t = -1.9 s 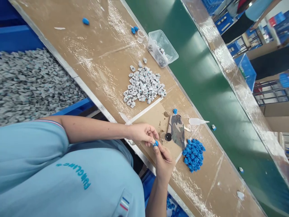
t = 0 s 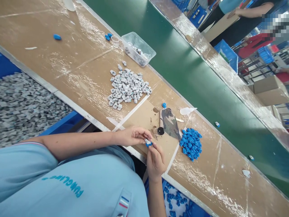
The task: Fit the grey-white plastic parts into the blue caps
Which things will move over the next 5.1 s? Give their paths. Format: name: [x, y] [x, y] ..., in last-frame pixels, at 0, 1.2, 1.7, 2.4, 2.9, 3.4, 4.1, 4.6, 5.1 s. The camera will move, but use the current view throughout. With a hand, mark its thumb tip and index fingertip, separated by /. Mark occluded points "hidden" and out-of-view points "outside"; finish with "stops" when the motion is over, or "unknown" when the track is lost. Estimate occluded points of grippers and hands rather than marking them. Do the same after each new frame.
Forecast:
blue plastic cap: [149, 144] [147, 146] [147, 147] [148, 146] [148, 147] [150, 146] [171, 89] [180, 84] [180, 95]
grey-white plastic part: [148, 142] [147, 144] [146, 145] [148, 144] hidden hidden hidden hidden [179, 92]
blue plastic cap: hidden hidden hidden hidden hidden hidden hidden [186, 155] [175, 149]
left hand: [148, 145]/[151, 141] [151, 147]/[145, 141] [151, 148]/[145, 143] [152, 146]/[147, 142] [152, 146]/[146, 142] [152, 147]/[147, 142] [169, 89]/[168, 89] [179, 83]/[178, 81] [120, 108]/[123, 108]
right hand: [150, 150]/[148, 147] [146, 150]/[146, 148] [146, 150]/[144, 150] [147, 150]/[146, 148] [148, 149]/[148, 146] [147, 149]/[148, 148] [181, 151]/[184, 148] [184, 154]/[188, 152] unknown

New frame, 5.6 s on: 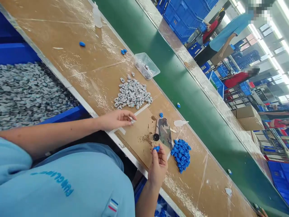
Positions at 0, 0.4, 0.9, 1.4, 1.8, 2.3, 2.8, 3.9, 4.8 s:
blue plastic cap: [157, 148] [157, 145] [159, 147] [161, 141] [158, 139] [161, 141] [145, 140] [142, 143] [142, 144]
grey-white plastic part: [132, 121] [142, 133] [142, 133] [143, 133] [142, 133] [142, 134] [141, 136] [140, 139] [141, 139]
left hand: [132, 124]/[135, 120] [145, 137]/[144, 134] [144, 139]/[145, 134] [145, 138]/[146, 135] [145, 139]/[146, 135] [144, 140]/[144, 136] [143, 143]/[144, 138] [143, 145]/[141, 140] [141, 148]/[143, 142]
right hand: [155, 150]/[159, 145] [155, 148]/[160, 143] [158, 149]/[160, 143] [161, 144]/[163, 140] [159, 143]/[160, 139] [159, 144]/[162, 141] [145, 145]/[146, 141] [142, 149]/[143, 144] [143, 151]/[144, 146]

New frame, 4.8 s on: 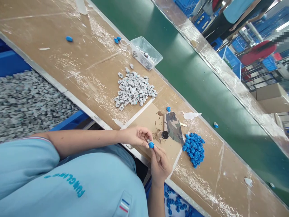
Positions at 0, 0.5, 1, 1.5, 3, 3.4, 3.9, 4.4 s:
blue plastic cap: [151, 145] [149, 146] [169, 110] [180, 92] [220, 124] stops
grey-white plastic part: [149, 142] [163, 117] [172, 101] [179, 89] [218, 122] stops
blue plastic cap: hidden hidden [194, 161] [190, 157] [168, 138] [168, 137] [155, 140] [153, 145]
grey-white plastic part: hidden hidden hidden hidden [151, 135] [153, 137] [152, 140] [150, 144]
left hand: [150, 150]/[152, 141] [148, 151]/[148, 146] [176, 102]/[174, 100] [180, 91]/[178, 87] [156, 135]/[155, 135] [154, 141]/[156, 136] [153, 145]/[155, 138] [151, 148]/[154, 141]
right hand: [152, 150]/[153, 146] [148, 153]/[150, 151] [191, 159]/[194, 157] [189, 155]/[191, 154] [170, 141]/[169, 137] [170, 141]/[170, 137] [156, 144]/[157, 139] [154, 148]/[153, 144]

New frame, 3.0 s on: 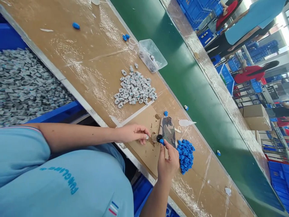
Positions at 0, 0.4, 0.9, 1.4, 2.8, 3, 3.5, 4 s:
blue plastic cap: [162, 142] [162, 141] [150, 142] [146, 147] [191, 108] [189, 105] [203, 112] [203, 112]
grey-white plastic part: [147, 137] [148, 139] [146, 142] [143, 146] [191, 107] [193, 105] [202, 111] [202, 111]
left hand: [151, 138]/[150, 138] [149, 143]/[151, 138] [147, 147]/[149, 140] [144, 150]/[148, 143] [175, 104]/[177, 101] [178, 99]/[180, 99] [169, 94]/[171, 94] [141, 107]/[141, 105]
right hand: [163, 145]/[163, 141] [163, 146]/[164, 141] [150, 147]/[151, 142] [147, 151]/[147, 146] [176, 157]/[177, 155] [174, 154]/[174, 152] [170, 155]/[172, 155] [170, 156]/[175, 154]

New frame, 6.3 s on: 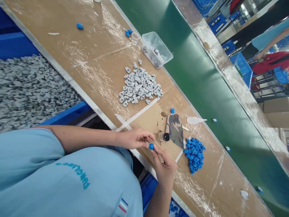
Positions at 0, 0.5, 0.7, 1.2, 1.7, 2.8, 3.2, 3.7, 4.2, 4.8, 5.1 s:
blue plastic cap: [151, 146] [153, 144] [152, 146] [153, 149] [153, 148] [158, 152] [175, 150] [190, 121] [201, 101] stops
grey-white plastic part: [149, 144] [150, 143] [149, 145] [149, 148] [150, 147] [153, 151] [165, 145] [205, 94] [199, 99] stops
blue plastic cap: hidden hidden hidden hidden hidden hidden hidden [184, 152] [186, 157] [179, 148] [171, 139]
grey-white plastic part: hidden hidden hidden hidden hidden hidden hidden hidden hidden [153, 112] [153, 138]
left hand: [150, 147]/[154, 142] [152, 148]/[153, 141] [151, 150]/[153, 143] [149, 151]/[153, 144] [151, 151]/[153, 144] [154, 149]/[146, 150] [160, 140]/[152, 142] [191, 93]/[185, 93] [178, 93]/[178, 93] [150, 114]/[154, 117] [153, 140]/[157, 138]
right hand: [153, 151]/[152, 147] [151, 149]/[152, 145] [150, 150]/[151, 146] [152, 152]/[151, 149] [151, 152]/[151, 149] [153, 152]/[154, 148] [167, 156]/[166, 150] [184, 151]/[183, 149] [189, 157]/[188, 152] [177, 150]/[181, 145] [171, 145]/[172, 139]

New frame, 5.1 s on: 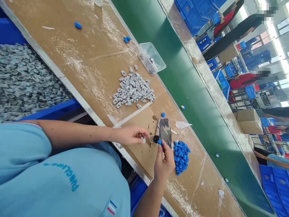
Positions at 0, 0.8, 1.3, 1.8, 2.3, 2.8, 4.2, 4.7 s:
blue plastic cap: [160, 142] [159, 141] [148, 142] [146, 145] [144, 149] stops
grey-white plastic part: [144, 140] [145, 139] [144, 141] [143, 143] [142, 148] [142, 147] [143, 149] [143, 149]
left hand: [143, 142]/[147, 140] [146, 144]/[147, 138] [146, 146]/[146, 141] [145, 149]/[146, 142] [143, 154]/[145, 146] [145, 152]/[146, 144] [145, 151]/[138, 154] [144, 148]/[137, 152]
right hand: [160, 147]/[161, 141] [159, 146]/[160, 141] [148, 147]/[149, 142] [146, 149]/[147, 145] [145, 153]/[144, 149] [144, 153]/[146, 148] [144, 155]/[146, 150] [144, 153]/[146, 149]

